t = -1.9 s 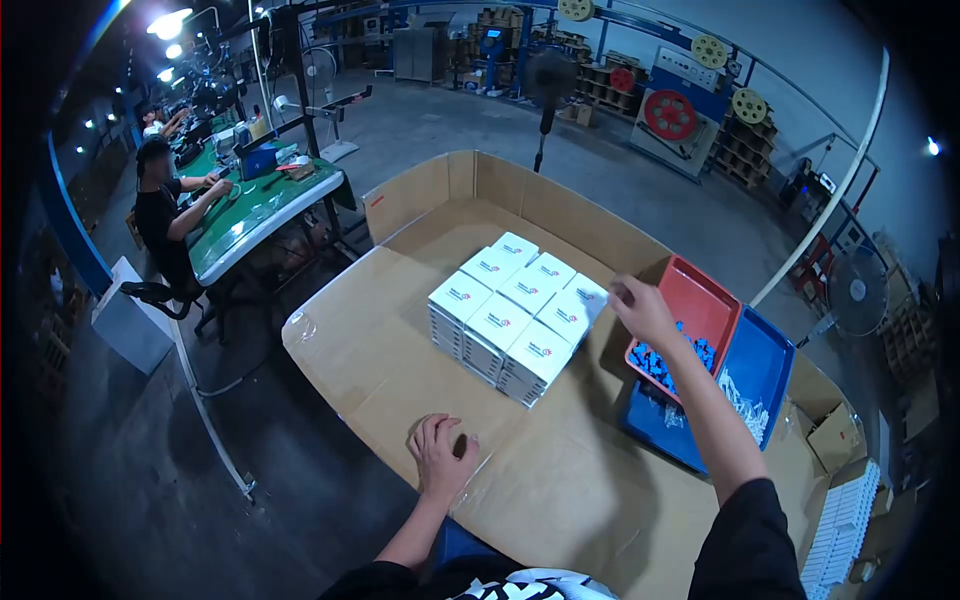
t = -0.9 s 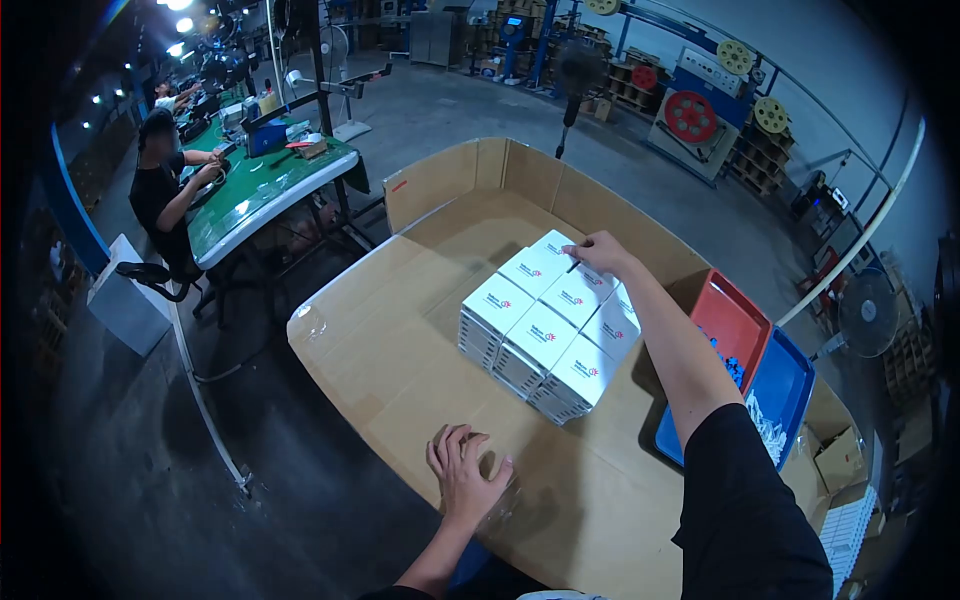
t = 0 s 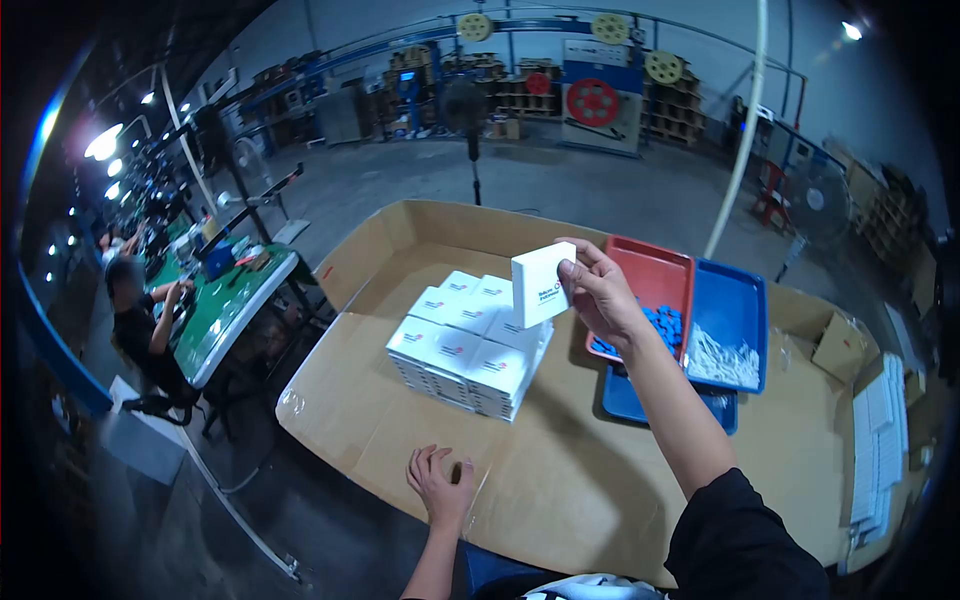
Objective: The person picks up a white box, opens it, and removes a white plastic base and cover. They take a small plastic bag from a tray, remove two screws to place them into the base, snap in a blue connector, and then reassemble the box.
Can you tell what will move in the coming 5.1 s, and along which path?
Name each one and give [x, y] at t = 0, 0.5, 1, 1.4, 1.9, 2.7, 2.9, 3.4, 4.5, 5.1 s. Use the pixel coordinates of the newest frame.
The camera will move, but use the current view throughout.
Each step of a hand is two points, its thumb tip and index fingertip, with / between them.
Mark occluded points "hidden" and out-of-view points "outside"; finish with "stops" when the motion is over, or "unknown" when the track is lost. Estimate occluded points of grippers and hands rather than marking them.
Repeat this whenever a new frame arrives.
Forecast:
white plastic box cover with logo: [546, 282] [694, 432] [676, 492] [659, 488] [666, 485] [659, 484] [653, 487] [652, 484] [644, 477] [644, 472]
white plastic box base: [538, 286] [687, 431] [671, 492] [653, 489] [660, 485] [654, 485] [648, 488] [648, 485] [639, 477] [640, 473]
left hand: [468, 467]/[450, 455] [541, 484]/[539, 470] [644, 474]/[665, 482] [633, 472]/[648, 480] [638, 475]/[653, 480] [633, 478]/[646, 482] [632, 477]/[645, 481] [627, 479]/[640, 482] [628, 472]/[619, 451] [628, 477]/[620, 449]
right hand: [561, 265]/[555, 247] [677, 423]/[677, 398] [663, 484]/[661, 467] [635, 515]/[646, 472] [644, 510]/[652, 468] [649, 507]/[649, 473] unknown

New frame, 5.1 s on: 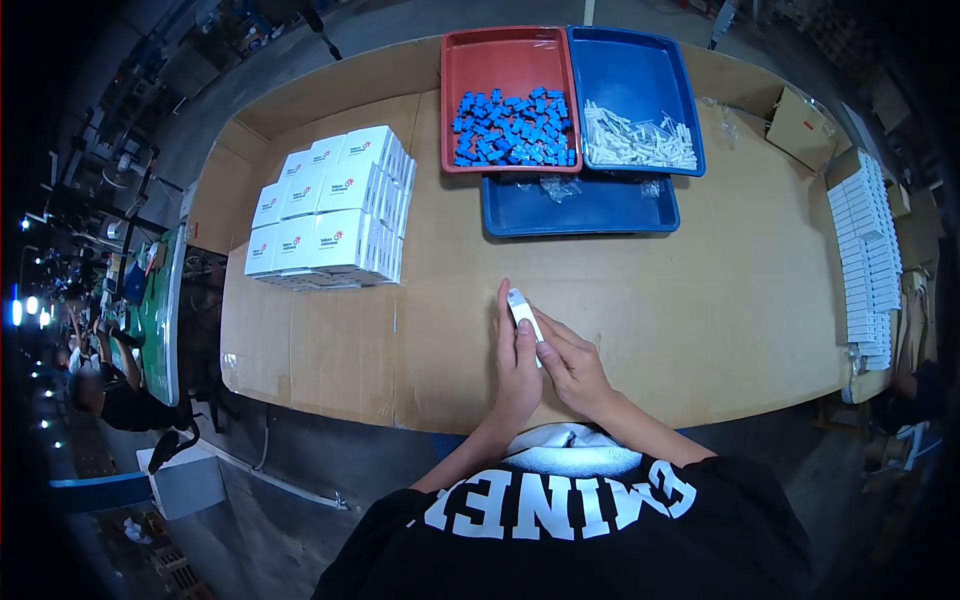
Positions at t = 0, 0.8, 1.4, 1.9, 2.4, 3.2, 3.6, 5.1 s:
left hand: [522, 322]/[506, 285] [516, 335]/[506, 297] [512, 335]/[496, 293] [539, 347]/[503, 289] [521, 371]/[509, 295] [527, 365]/[503, 293] [501, 317]/[519, 282] [504, 316]/[525, 304]
right hand: [538, 347]/[530, 312] [537, 353]/[528, 320] [539, 349]/[525, 317] [528, 344]/[524, 310] [530, 354]/[529, 307] [539, 342]/[528, 309] [541, 361]/[553, 298] [549, 359]/[541, 318]

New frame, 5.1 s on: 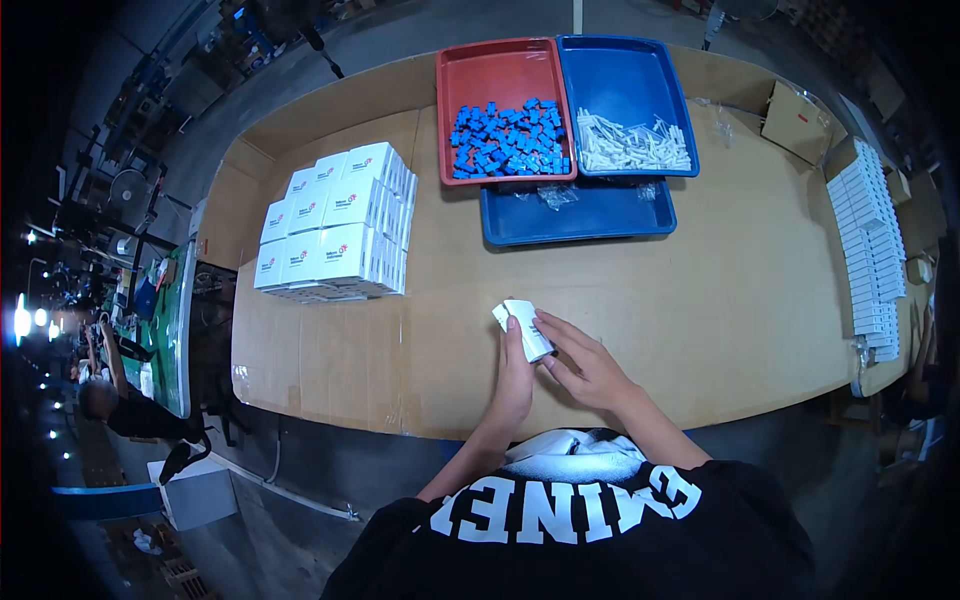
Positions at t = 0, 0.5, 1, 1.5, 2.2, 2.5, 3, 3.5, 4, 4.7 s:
white plastic box base: [516, 330] [518, 335] [520, 339] [520, 341] [538, 331] [519, 324] [514, 325] [516, 328] [517, 335] [531, 332]
left hand: [504, 322]/[525, 311] [516, 324]/[519, 317] [516, 329]/[526, 324] [512, 332]/[530, 335] [539, 337]/[505, 289] [506, 322]/[508, 288] [498, 332]/[506, 289] [502, 340]/[511, 293] [502, 339]/[515, 298] [545, 347]/[513, 295]
right hand: [549, 363]/[539, 323] [547, 365]/[540, 329] [548, 364]/[540, 337] [547, 367]/[539, 339] [549, 339]/[544, 315] [532, 358]/[532, 318] [531, 362]/[530, 322] [536, 364]/[533, 324] [540, 365]/[538, 328] [544, 342]/[541, 314]

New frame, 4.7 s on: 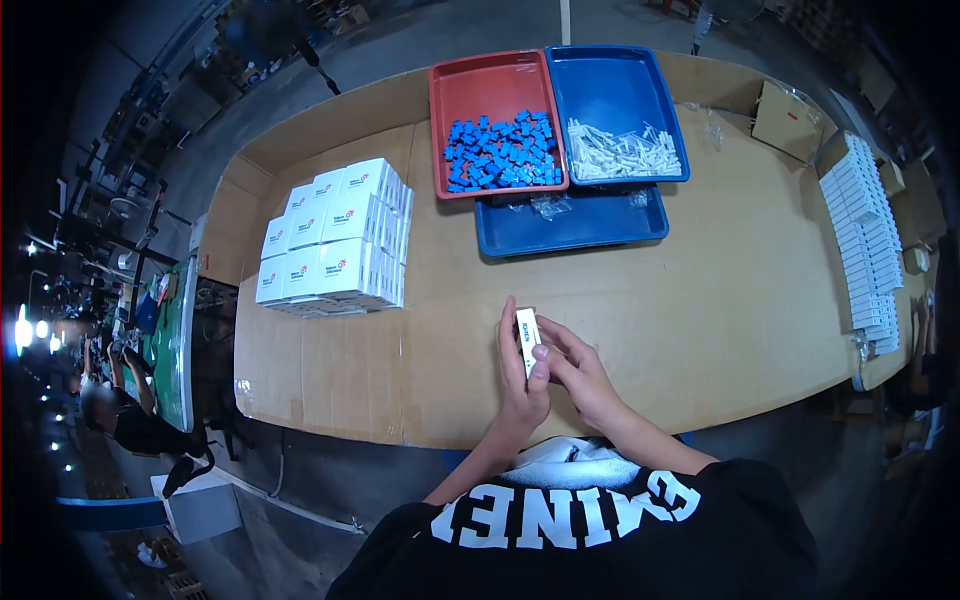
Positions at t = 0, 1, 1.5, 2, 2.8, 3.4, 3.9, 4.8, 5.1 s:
white plastic box cover with logo: [533, 339] [536, 357] [544, 359] [569, 407] [554, 414] [563, 432] [551, 438] [580, 467] [598, 480]
white plastic box base: [526, 340] [524, 360] [531, 364] [561, 408] [541, 414] [553, 433] [541, 440] [572, 468] [590, 482]
left hand: [540, 354]/[508, 304] [515, 381]/[520, 324] [507, 342]/[539, 320] [538, 379]/[575, 374] [542, 411]/[535, 381] [556, 434]/[557, 408] [540, 438]/[547, 416] [565, 491]/[561, 418] [586, 527]/[584, 428]
right hand: [540, 350]/[536, 322] [536, 367]/[531, 330] [551, 403]/[561, 332] [555, 443]/[566, 380] [564, 453]/[562, 413] [572, 461]/[575, 432] [572, 473]/[570, 445] [580, 500]/[593, 465] [590, 507]/[608, 472]

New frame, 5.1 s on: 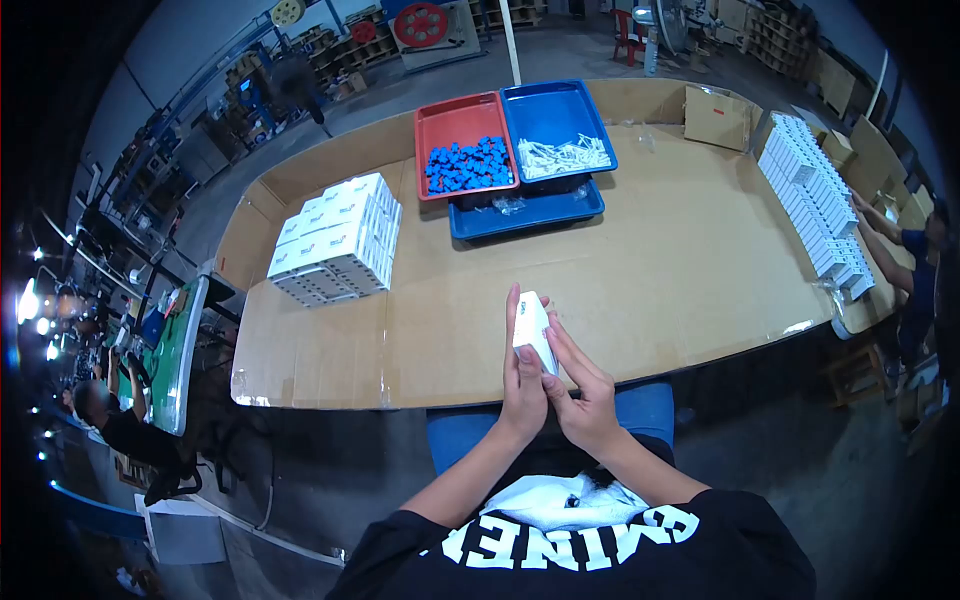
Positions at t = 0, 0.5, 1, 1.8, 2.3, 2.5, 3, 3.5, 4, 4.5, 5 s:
white plastic box cover with logo: [535, 331] [543, 337] [511, 341] [506, 327] [511, 328] [510, 320] [529, 341] [542, 314] [518, 326] [520, 328] [512, 328]
white plastic box base: [528, 333] [535, 338] [499, 346] [501, 329] [500, 332] [500, 322] [523, 343] [535, 318] [507, 326] [512, 330] [504, 330]
left hand: [522, 352]/[518, 290] [532, 362]/[527, 301] [488, 362]/[494, 311] [516, 342]/[488, 298] [492, 342]/[493, 303] [511, 343]/[484, 295] [500, 316]/[538, 322] [507, 320]/[528, 305] [508, 327]/[510, 318] [514, 330]/[522, 322] [504, 329]/[509, 322]
right hand: [539, 376]/[546, 331] [552, 376]/[555, 336] [524, 373]/[520, 339] [505, 334]/[506, 309] [510, 336]/[508, 306] [516, 326]/[512, 301] [519, 368]/[516, 313] [556, 309]/[539, 294] [527, 353]/[523, 315] [531, 351]/[529, 321] [531, 335]/[521, 321]

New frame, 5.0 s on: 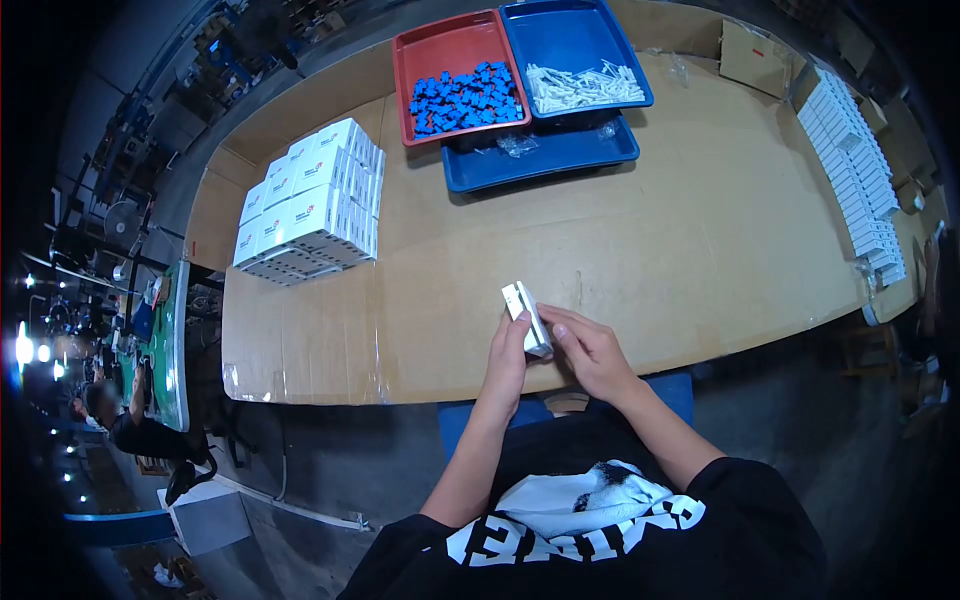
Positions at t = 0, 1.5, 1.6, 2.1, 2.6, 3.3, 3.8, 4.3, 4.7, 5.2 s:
white plastic box cover with logo: [533, 316] [532, 325] [533, 326] [529, 334] [532, 341] [532, 342] [550, 398] [550, 416] [557, 357] [584, 299]
white plastic box base: [522, 319] [524, 327] [525, 328] [519, 336] [526, 344] [520, 345] [541, 402] [545, 420] [547, 398] [519, 320]
left hand: [522, 317]/[526, 302] [519, 349]/[517, 291] [520, 351]/[519, 290] [516, 341]/[504, 287] [548, 362]/[513, 304] [521, 373]/[510, 308] [509, 357]/[557, 358] [511, 384]/[557, 379] [507, 368]/[560, 368] [499, 330]/[479, 293]
right hand: [558, 331]/[545, 310] [544, 364]/[541, 325] [545, 362]/[543, 325] [546, 350]/[536, 317] [535, 348]/[530, 317] [535, 352]/[530, 321] [539, 439]/[528, 370] [536, 451]/[523, 393] [542, 405]/[537, 355] [590, 319]/[599, 300]

